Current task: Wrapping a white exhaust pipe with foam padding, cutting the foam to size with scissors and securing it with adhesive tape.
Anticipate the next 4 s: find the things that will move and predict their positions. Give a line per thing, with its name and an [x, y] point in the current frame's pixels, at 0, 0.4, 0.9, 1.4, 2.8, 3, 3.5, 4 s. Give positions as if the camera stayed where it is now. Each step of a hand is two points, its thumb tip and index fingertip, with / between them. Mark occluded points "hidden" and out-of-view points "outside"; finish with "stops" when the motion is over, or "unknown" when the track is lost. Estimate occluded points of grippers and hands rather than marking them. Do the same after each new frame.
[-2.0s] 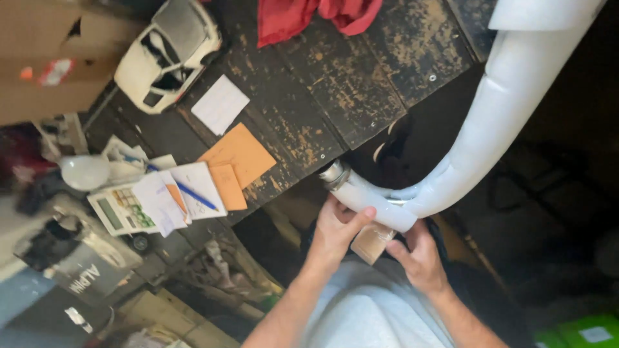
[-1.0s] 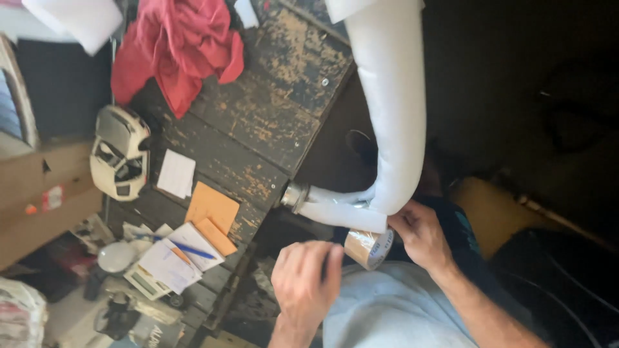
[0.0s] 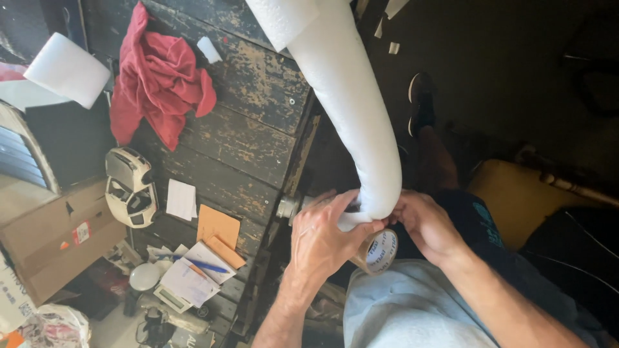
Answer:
roll of brown packing tape: [375, 250] [376, 243] [368, 243] hidden [444, 176] [433, 171] [339, 192] hidden
left hand: [383, 228]/[359, 192] [379, 231]/[363, 202] [379, 233]/[363, 206] [374, 228]/[359, 207] [378, 223]/[380, 209] [350, 216]/[358, 201] [347, 220]/[353, 208] [346, 224]/[347, 202]
right hand: [399, 194]/[380, 206] [414, 201]/[374, 204] [361, 271]/[376, 206] [375, 225]/[372, 185] [543, 182]/[519, 160] [535, 177]/[511, 154] [354, 168]/[343, 176] [340, 170]/[340, 169]

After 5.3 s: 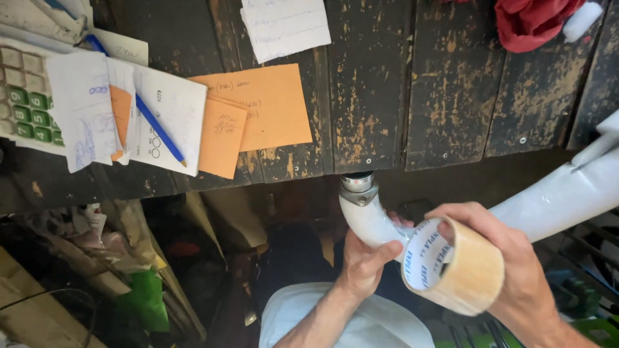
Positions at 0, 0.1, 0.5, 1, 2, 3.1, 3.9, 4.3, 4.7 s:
roll of brown packing tape: [453, 265] [459, 271] [462, 275] [455, 291] [378, 306] [397, 272] [440, 274] [444, 238] [445, 211]
left hand: [399, 244]/[391, 217] [401, 240]/[393, 219] [400, 232]/[390, 217] [390, 235]/[392, 219] [380, 234]/[388, 221] [452, 281]/[435, 236] [411, 270]/[423, 223] [410, 258]/[418, 223] [408, 242]/[415, 223]
right hand: [447, 232]/[430, 224] [448, 237]/[435, 228] [452, 238]/[442, 227] [447, 266]/[436, 242] [380, 287]/[378, 275] [371, 298]/[384, 286] [424, 271]/[429, 261] [427, 244]/[425, 241] [426, 230]/[422, 226]

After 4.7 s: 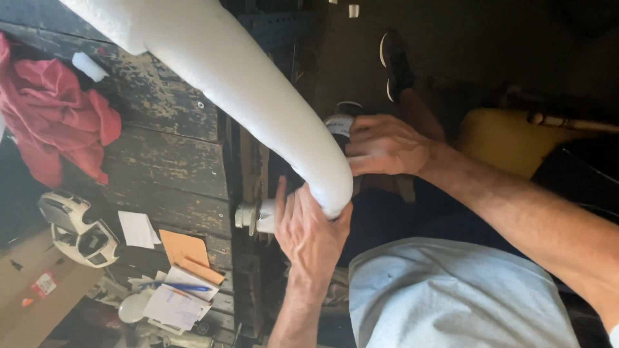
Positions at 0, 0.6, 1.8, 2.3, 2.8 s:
roll of brown packing tape: [343, 126] [305, 152] [319, 150] [365, 224] [391, 230]
left hand: [345, 189]/[317, 184] [334, 185]/[305, 177] [272, 202]/[249, 206] [362, 262]/[376, 255] [389, 282]/[383, 239]
right hand: [341, 167]/[342, 164] [336, 160]/[333, 150] [428, 161]/[423, 134] [365, 154]/[363, 100] [369, 202]/[384, 198]

